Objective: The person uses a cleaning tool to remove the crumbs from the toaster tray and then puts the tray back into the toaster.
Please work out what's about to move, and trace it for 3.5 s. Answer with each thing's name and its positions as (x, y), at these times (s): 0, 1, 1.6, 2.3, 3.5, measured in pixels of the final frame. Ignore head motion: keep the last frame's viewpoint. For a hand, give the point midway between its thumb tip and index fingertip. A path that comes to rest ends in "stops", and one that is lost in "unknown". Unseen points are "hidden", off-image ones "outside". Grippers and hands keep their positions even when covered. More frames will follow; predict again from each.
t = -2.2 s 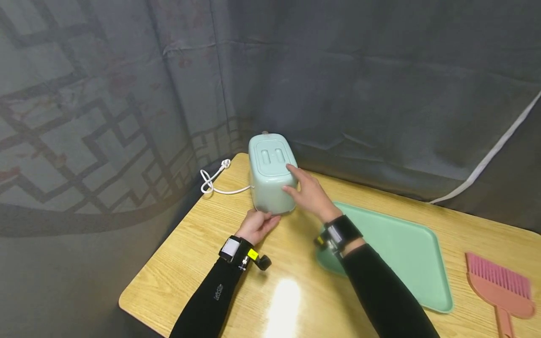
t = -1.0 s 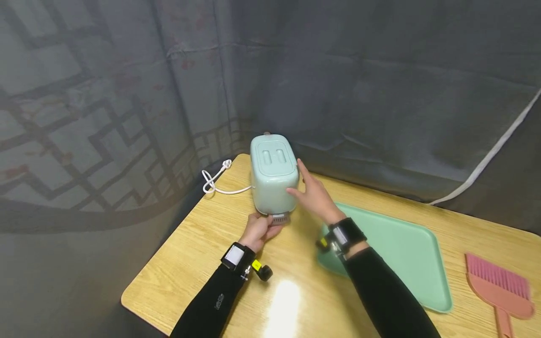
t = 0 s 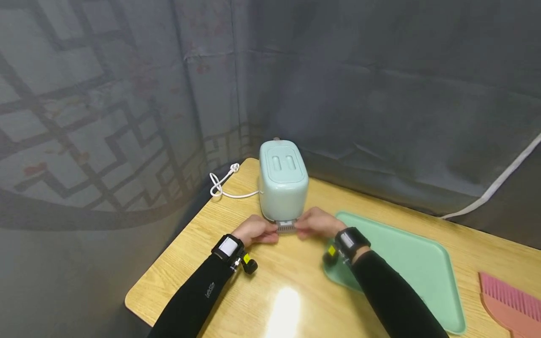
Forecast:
gray metal crumb tray: (287, 225) (288, 238) (290, 246) (307, 250) (345, 209)
left hand: (280, 233) (283, 256) (285, 276) (294, 278) (319, 208)
right hand: (298, 230) (304, 254) (308, 273) (318, 282) (326, 229)

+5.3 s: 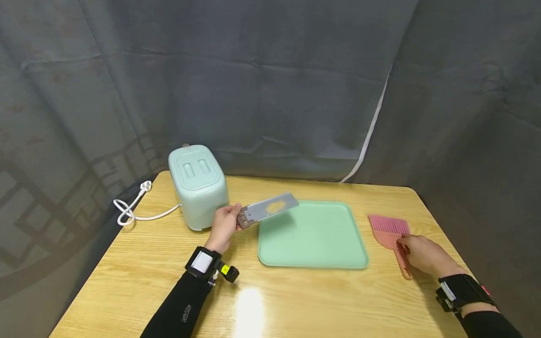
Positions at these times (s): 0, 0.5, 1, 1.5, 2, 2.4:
pink hand brush: (392, 238) (390, 234) (389, 237) (390, 235) (379, 201) (336, 183)
right hand: (410, 254) (405, 255) (403, 254) (398, 246) (385, 205) (341, 178)

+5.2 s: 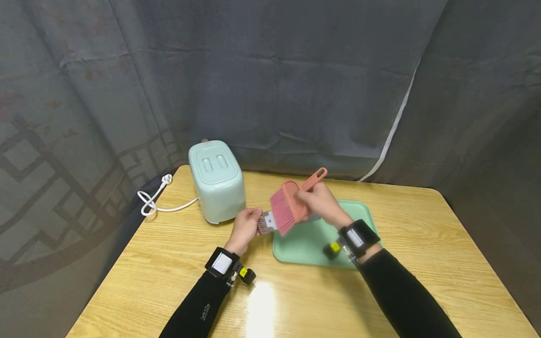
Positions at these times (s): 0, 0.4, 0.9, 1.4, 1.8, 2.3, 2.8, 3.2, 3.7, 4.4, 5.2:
gray metal crumb tray: (270, 222) (272, 221) (273, 220) (274, 220) (276, 220) (277, 220) (278, 219) (279, 219) (281, 219) stops
pink hand brush: (293, 204) (295, 204) (297, 203) (299, 203) (300, 203) (302, 202) (305, 202) (306, 203) (310, 203) (313, 203) (316, 202)
right hand: (300, 197) (302, 197) (304, 197) (306, 196) (308, 196) (310, 196) (313, 196) (314, 197) (317, 196) (320, 195) (324, 196)

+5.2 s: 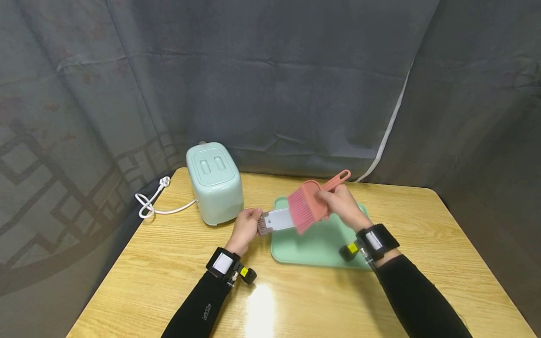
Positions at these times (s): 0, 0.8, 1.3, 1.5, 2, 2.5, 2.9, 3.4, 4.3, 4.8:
pink hand brush: (313, 203) (315, 203) (320, 201) (321, 201) (323, 200) (326, 203) (326, 202) (329, 203) (333, 204) (335, 202)
right hand: (321, 196) (323, 197) (328, 195) (329, 195) (331, 195) (334, 198) (335, 197) (338, 199) (342, 198) (344, 196)

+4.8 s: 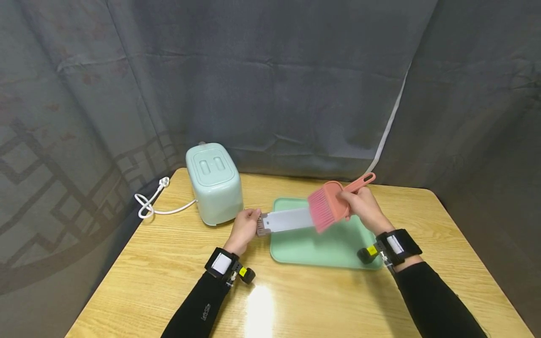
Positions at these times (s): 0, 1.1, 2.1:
pink hand brush: (334, 203) (341, 205) (343, 197)
right hand: (343, 196) (350, 199) (352, 190)

